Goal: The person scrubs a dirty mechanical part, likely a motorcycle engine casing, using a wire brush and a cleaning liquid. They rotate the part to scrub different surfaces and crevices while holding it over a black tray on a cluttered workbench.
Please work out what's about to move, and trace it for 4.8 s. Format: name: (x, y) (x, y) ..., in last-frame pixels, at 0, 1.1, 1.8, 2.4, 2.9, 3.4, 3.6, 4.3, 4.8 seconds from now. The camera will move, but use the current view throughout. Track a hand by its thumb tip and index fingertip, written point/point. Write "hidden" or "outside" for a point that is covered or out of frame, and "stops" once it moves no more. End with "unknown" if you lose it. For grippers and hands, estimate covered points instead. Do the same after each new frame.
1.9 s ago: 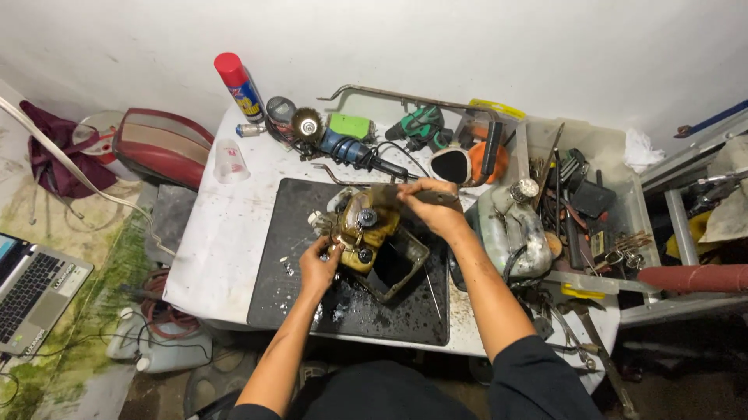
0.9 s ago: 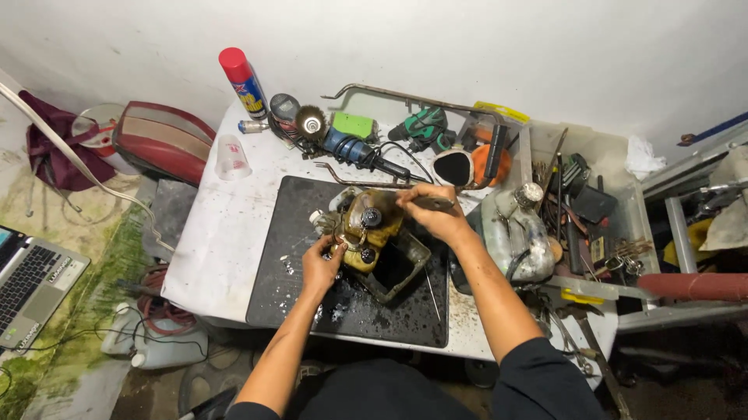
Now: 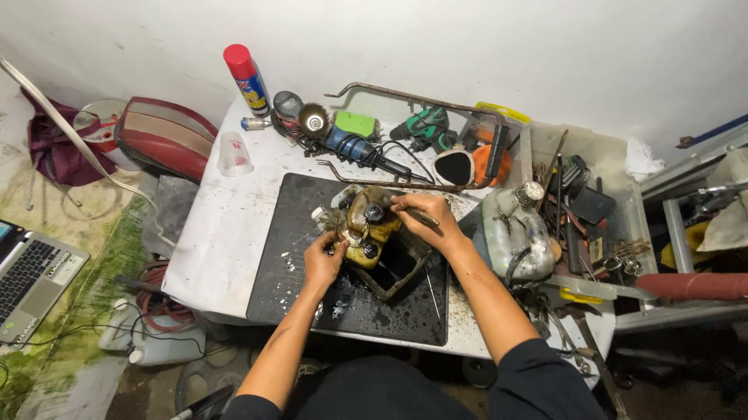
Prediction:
flat cleaning brush: (409, 210) (417, 201) (395, 236) (398, 239) (416, 245) (430, 232) (422, 234) (443, 248) (429, 256)
right hand: (396, 212)/(394, 211) (406, 201)/(404, 202) (391, 236)/(389, 237) (391, 243)/(388, 241) (405, 243)/(402, 243) (418, 230)/(417, 229) (412, 231)/(417, 232) (443, 239)/(450, 245) (431, 249)/(436, 258)

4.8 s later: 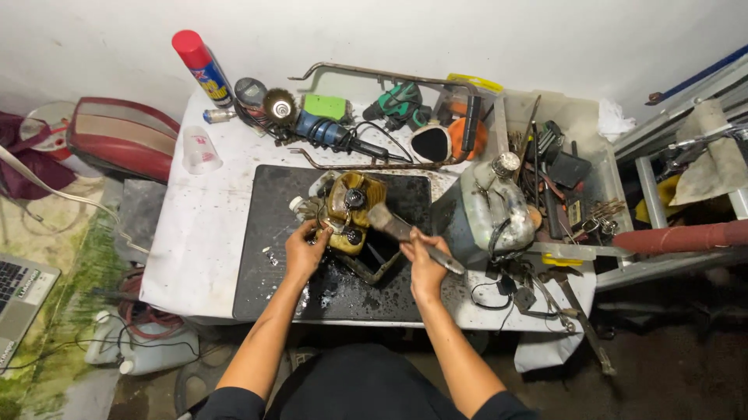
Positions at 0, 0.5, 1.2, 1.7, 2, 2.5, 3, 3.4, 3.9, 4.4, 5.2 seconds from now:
dirty yellow plastic tank with black caps: (353, 211) (358, 214) (361, 209) (366, 211) (364, 215) (369, 213) (370, 213) (369, 214) (366, 215) (364, 215) (357, 213)
flat cleaning brush: (411, 237) (386, 184) (343, 250) (354, 256) (394, 212) (371, 256) (368, 266) (363, 273) (375, 281) (400, 254) (417, 236)
left hand: (327, 231)/(322, 224) (335, 238)/(329, 234) (337, 235)/(331, 229) (343, 241)/(338, 233) (351, 246)/(343, 239) (350, 244)/(344, 238) (351, 245)/(344, 240) (350, 245)/(343, 237) (350, 245)/(344, 237) (342, 244)/(334, 240) (338, 238)/(332, 234)
right hand: (413, 230)/(419, 238) (372, 176)/(375, 174) (338, 256)/(329, 248) (348, 261)/(340, 256) (378, 201)/(377, 196) (363, 256)/(357, 252) (359, 263)/(352, 261) (353, 265)/(345, 263) (368, 279)/(359, 278) (388, 253)/(389, 248) (407, 228)/(413, 226)

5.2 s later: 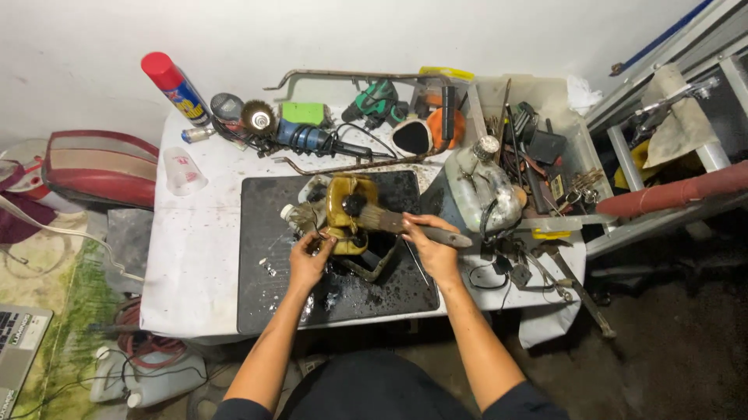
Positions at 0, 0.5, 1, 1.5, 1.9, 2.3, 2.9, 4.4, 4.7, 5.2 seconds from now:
flat cleaning brush: (411, 228) (398, 224) (401, 202) (405, 211) (406, 203) (399, 186) (397, 197) (420, 196) (406, 199) (410, 211)
right hand: (401, 221)/(405, 218) (389, 219)/(392, 216) (392, 197)/(395, 193) (401, 200)/(403, 199) (407, 193)/(411, 191) (397, 175)/(401, 172) (398, 186)/(401, 185) (412, 188)/(412, 183) (396, 188)/(400, 185) (405, 203)/(401, 197)

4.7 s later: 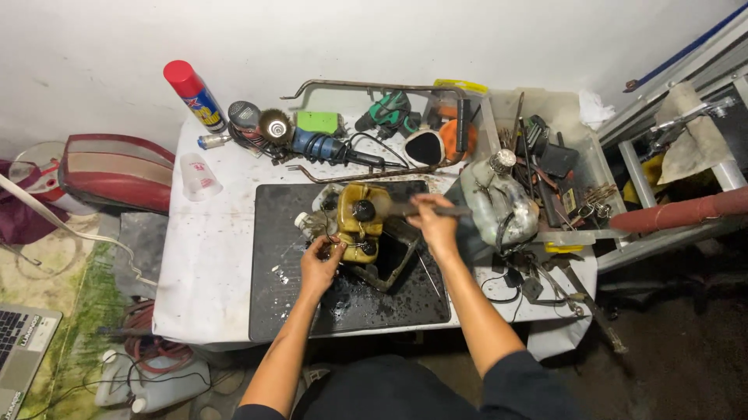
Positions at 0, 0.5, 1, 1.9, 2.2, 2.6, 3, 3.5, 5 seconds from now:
flat cleaning brush: (423, 210) (428, 223) (371, 234) (422, 241) (417, 225) (417, 220) (412, 225) (414, 217) (424, 217)
left hand: (345, 246)/(339, 241) (354, 251)/(345, 244) (350, 249)/(343, 244) (351, 249)/(346, 246) (355, 249)/(349, 245) (361, 256)/(351, 244) (365, 255)/(357, 247) (360, 253)/(351, 241) (349, 244)/(344, 240)
right hand: (413, 200)/(417, 196) (422, 215)/(419, 209) (365, 237)/(358, 232) (410, 237)/(410, 237) (410, 219)/(412, 218) (413, 211)/(410, 212) (404, 218)/(398, 213) (404, 213)/(399, 208) (416, 211)/(418, 207)

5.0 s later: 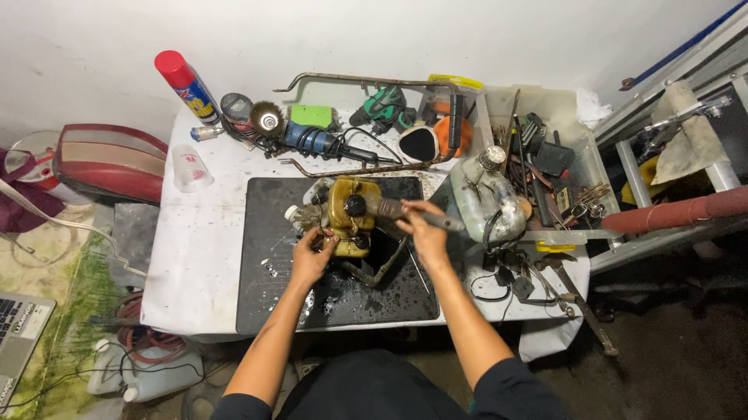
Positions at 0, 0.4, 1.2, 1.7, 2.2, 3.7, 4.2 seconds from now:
flat cleaning brush: (411, 213) (382, 243) (406, 233) (413, 223) (410, 217) (414, 216) (396, 232)
right hand: (403, 208)/(405, 204) (370, 243)/(361, 239) (400, 236)/(396, 235) (403, 223)/(403, 219) (401, 208)/(402, 211) (412, 203)/(415, 200) (402, 225)/(403, 226)

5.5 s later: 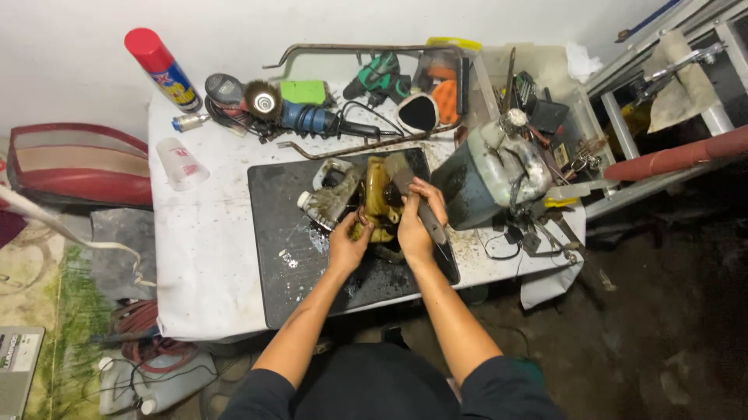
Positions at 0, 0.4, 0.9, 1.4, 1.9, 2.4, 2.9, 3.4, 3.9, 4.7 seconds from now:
dirty yellow plastic tank with black caps: (380, 201) (386, 195) (385, 195) (389, 198) (380, 197) (367, 193) (364, 194) (374, 194) (377, 193) (380, 192)
flat cleaning brush: (417, 199) (395, 220) (401, 211) (397, 232) (426, 251) (423, 216) (430, 215) (445, 228) (447, 231) (440, 235)
left hand: (372, 223)/(368, 221) (377, 226)/(371, 223) (379, 225)/(373, 220) (378, 231)/(370, 224) (365, 225)/(357, 220) (350, 216)/(341, 213) (345, 218)/(336, 216) (358, 224)/(349, 223) (365, 222)/(356, 220) (368, 219)/(358, 214)
right hand: (411, 191)/(407, 190) (386, 224)/(384, 218) (390, 205)/(384, 201) (395, 231)/(385, 225) (414, 253)/(413, 249) (412, 219)/(414, 210) (418, 218)/(417, 211) (443, 221)/(445, 221) (444, 223)/(447, 227) (440, 230)/(443, 232)

